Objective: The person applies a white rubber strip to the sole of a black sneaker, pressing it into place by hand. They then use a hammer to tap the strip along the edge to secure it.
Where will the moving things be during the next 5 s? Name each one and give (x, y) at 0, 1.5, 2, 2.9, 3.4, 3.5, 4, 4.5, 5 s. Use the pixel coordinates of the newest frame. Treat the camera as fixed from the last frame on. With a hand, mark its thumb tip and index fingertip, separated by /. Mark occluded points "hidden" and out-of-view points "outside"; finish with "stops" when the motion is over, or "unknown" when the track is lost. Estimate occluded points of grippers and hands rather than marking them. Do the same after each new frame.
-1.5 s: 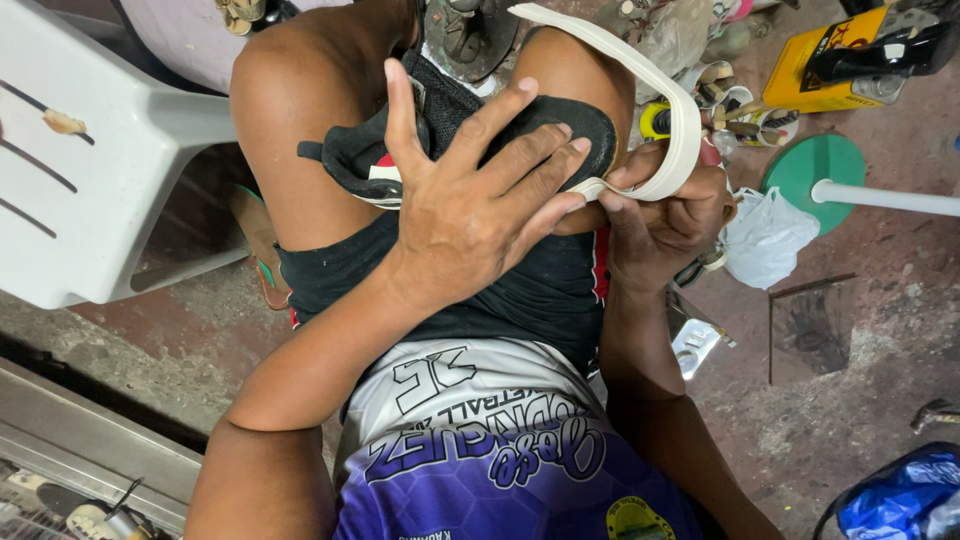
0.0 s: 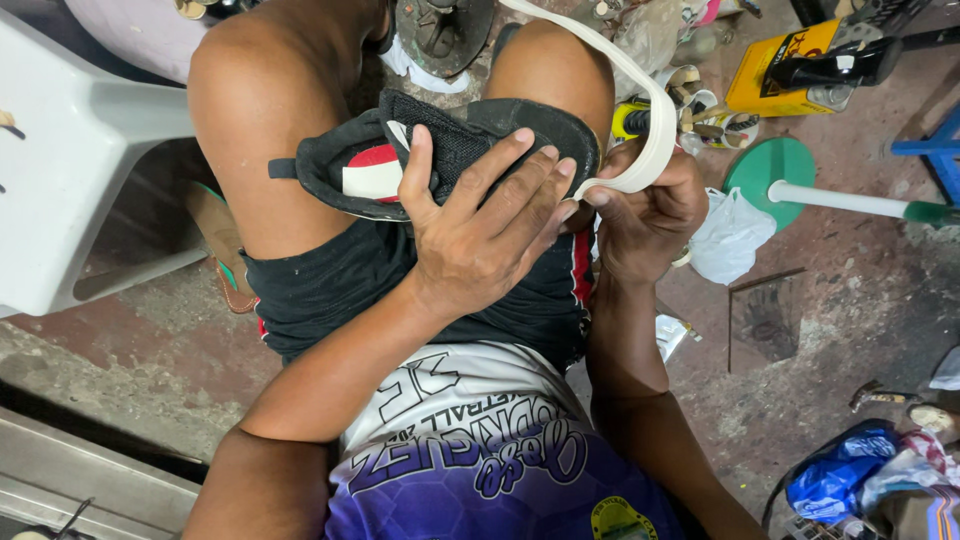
black Vans sneaker: (450, 153) (444, 168) (451, 167) (465, 143) (456, 141) (446, 137) (450, 129) (502, 142) (483, 146)
white rubber strip: (660, 127) (646, 118) (627, 112) (648, 99) (622, 99) (616, 94) (608, 100) (635, 106) (661, 122)
left hand: (558, 209)/(566, 166) (580, 221)/(555, 124) (584, 209)/(558, 122) (645, 116)/(631, 95) (628, 74)/(619, 67) (623, 73)/(614, 69) (604, 54)/(568, 57) (486, 177)/(448, 146) (476, 228)/(438, 176)
right hand: (590, 189)/(636, 178) (603, 180)/(626, 152) (593, 170)/(615, 151) (627, 151)/(630, 133) (554, 196)/(612, 102) (544, 193)/(611, 97) (548, 180)/(599, 86) (608, 172)/(630, 95) (614, 179)/(653, 111)

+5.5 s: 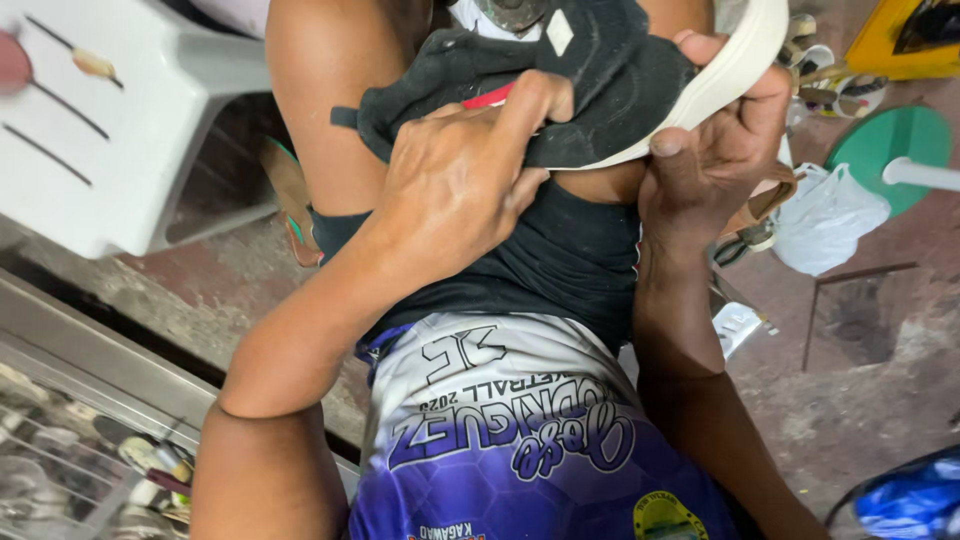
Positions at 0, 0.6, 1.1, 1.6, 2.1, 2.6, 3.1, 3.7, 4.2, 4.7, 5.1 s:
black Vans sneaker: (570, 83) (553, 72) (552, 71) (541, 72) (526, 87) (507, 117) (502, 123) (504, 113) (505, 79) stops
white rubber strip: (742, 63) (730, 57) (736, 65) (738, 53) (740, 60) (712, 74) (694, 88) (683, 95) (674, 102) (672, 103) (666, 98)
left hand: (542, 169)/(551, 102) (573, 161)/(572, 109) (561, 167)/(566, 117) (545, 171)/(575, 100) (553, 174)/(580, 122) (531, 186)/(459, 81) (536, 145)/(428, 60) (531, 136)/(497, 73) (568, 208)/(554, 74) (569, 208)/(548, 69) (568, 206)/(543, 69)
right hand: (665, 137)/(724, 55) (660, 137)/(716, 51) (659, 142)/(717, 61) (658, 142)/(709, 60) (693, 134)/(705, 84) (668, 162)/(677, 135) (642, 179)/(658, 155) (620, 192)/(640, 172) (594, 196)/(623, 167) (595, 186)/(621, 160) (590, 174)/(617, 150)

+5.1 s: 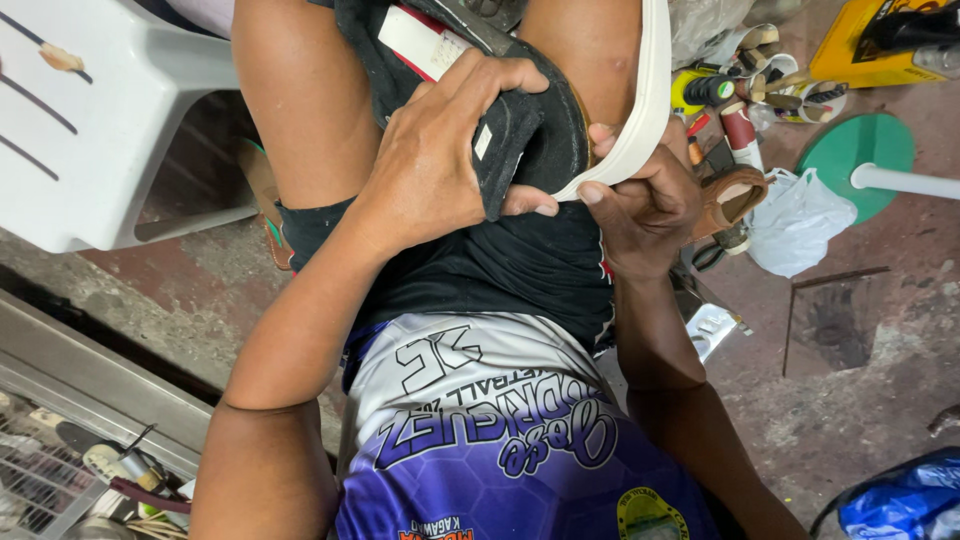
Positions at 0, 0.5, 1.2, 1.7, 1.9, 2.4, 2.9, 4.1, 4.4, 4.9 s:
black Vans sneaker: (495, 93) (491, 90) (480, 91) (478, 92) (478, 89) (481, 93) (481, 91) (492, 65) stops
white rubber strip: (648, 112) (648, 108) (639, 110) (641, 109) (641, 106) (627, 107) (627, 104) (591, 85) (580, 88) (573, 86)
left hand: (555, 214)/(533, 81) (559, 213)/(535, 79) (547, 218)/(528, 97) (542, 220)/(524, 99) (542, 218)/(523, 100) (552, 217)/(522, 107) (552, 216)/(524, 104) (560, 120)/(551, 115) (559, 123)/(548, 116) (549, 99)/(547, 96)
right hand: (576, 184)/(601, 161) (572, 178)/(600, 149) (571, 196)/(591, 153) (566, 189)/(584, 158) (564, 182)/(582, 145) (564, 179)/(582, 141) (567, 169)/(582, 140) (576, 162)/(580, 115) (581, 152)/(586, 125) (575, 153)/(593, 87)

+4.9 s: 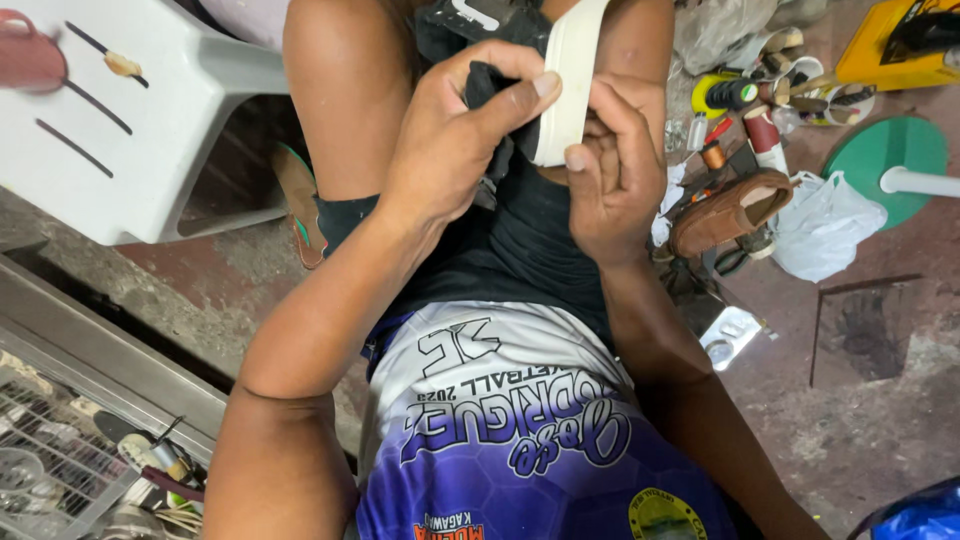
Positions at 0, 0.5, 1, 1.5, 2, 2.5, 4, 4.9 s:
black Vans sneaker: (487, 67) (465, 64) (452, 93) (434, 56) (464, 47) (497, 55) (514, 96) (512, 94)
white rubber strip: (567, 83) (533, 70) (494, 93) (530, 84) (579, 58) (706, 227) (640, 219) (627, 212)
left hand: (545, 95)/(544, 93) (498, 54)/(511, 53) (463, 96)/(476, 92) (519, 163)/(508, 144) (537, 203)/(536, 183) (552, 198)/(551, 169) (547, 213)/(553, 117) (536, 203)/(550, 129)
right hand: (571, 145)/(588, 84) (552, 141)/(559, 58) (509, 188)/(540, 147) (566, 81)/(544, 72) (619, 80)/(605, 50) (713, 277)/(793, 131) (560, 185)/(592, 170) (563, 185)/(589, 160)

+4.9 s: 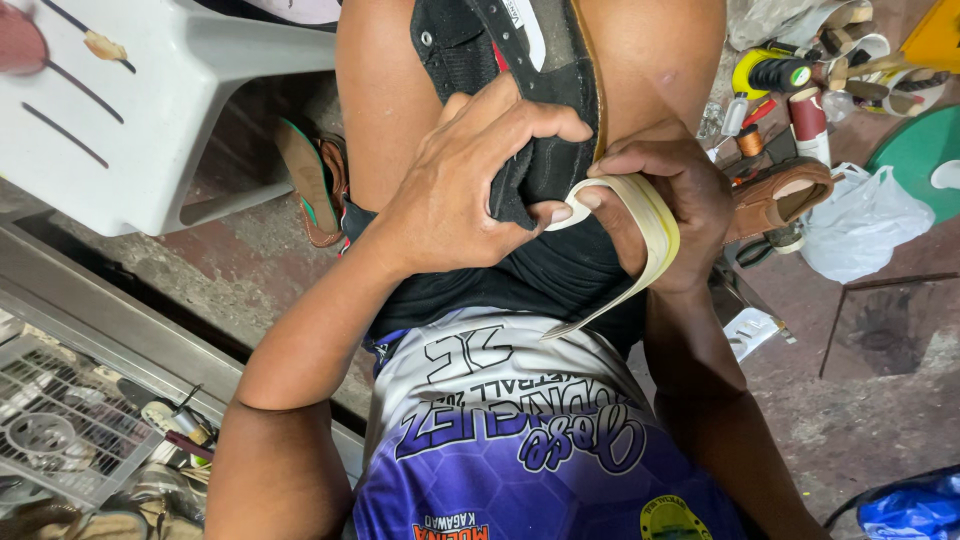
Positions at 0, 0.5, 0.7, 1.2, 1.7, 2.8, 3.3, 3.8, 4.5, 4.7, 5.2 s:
black Vans sneaker: (533, 83) (523, 83) (523, 84) (520, 92) (516, 83) (540, 102) (544, 90) (546, 89) (561, 61) (563, 50) (569, 52)
white rubber strip: (657, 225) (643, 219) (640, 222) (639, 219) (631, 214) (683, 192) (658, 203) (670, 198) (741, 195) (743, 186) (733, 185)
left hand: (554, 212)/(576, 132) (546, 213)/(564, 140) (545, 213)/(568, 138) (532, 239)/(550, 85) (548, 210)/(562, 98) (548, 190)/(595, 47) (558, 232)/(616, 46) (555, 237)/(639, 49) (610, 191)/outside (624, 184)/outside (628, 180)/outside
right hand: (584, 188)/(617, 163) (574, 185)/(607, 158) (574, 183)/(608, 157) (574, 187)/(605, 154) (567, 185)/(592, 156) (601, 159)/(634, 131) (569, 230)/(639, 121) (586, 215)/(644, 121) (677, 202)/(736, 59) (660, 210)/(753, 78) (649, 216)/(762, 74)

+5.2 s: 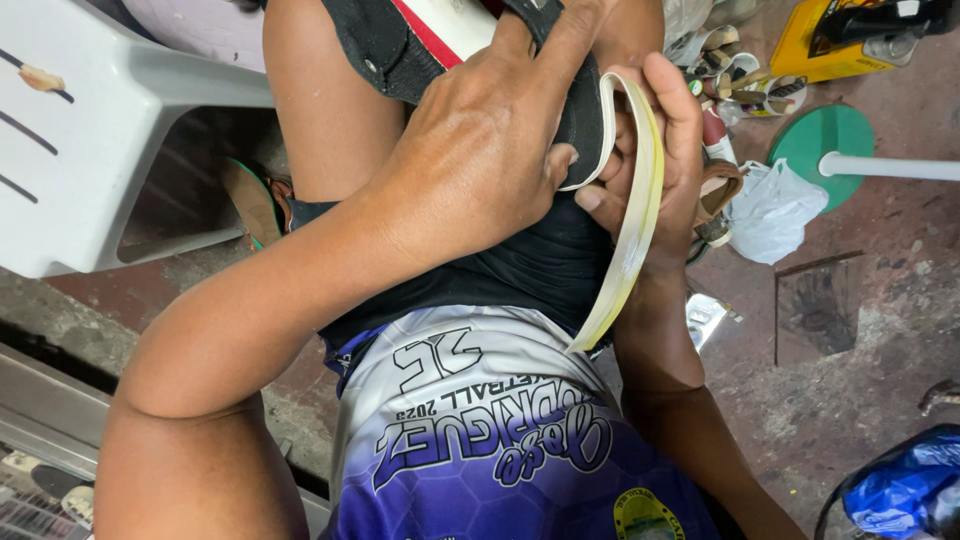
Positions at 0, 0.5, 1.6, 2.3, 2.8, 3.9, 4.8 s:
black Vans sneaker: (495, 52) (512, 54) (518, 91) (504, 105) (481, 120) stops
white rubber strip: (650, 158) (643, 142) (656, 95) (649, 183) (615, 201) (571, 190) (578, 200)
left hand: (560, 158)/outside (559, 168)/outside (566, 214)/(606, 49) (549, 235)/(560, 94) (519, 232)/(533, 123) (514, 222)/(514, 117) (508, 236)/(521, 132)
right hand: (583, 190)/(658, 65) (592, 173)/(640, 83) (636, 151)/(664, 79) (578, 177)/(603, 169) (539, 192)/(563, 177) (516, 178)/(549, 169) (538, 193)/(555, 178)

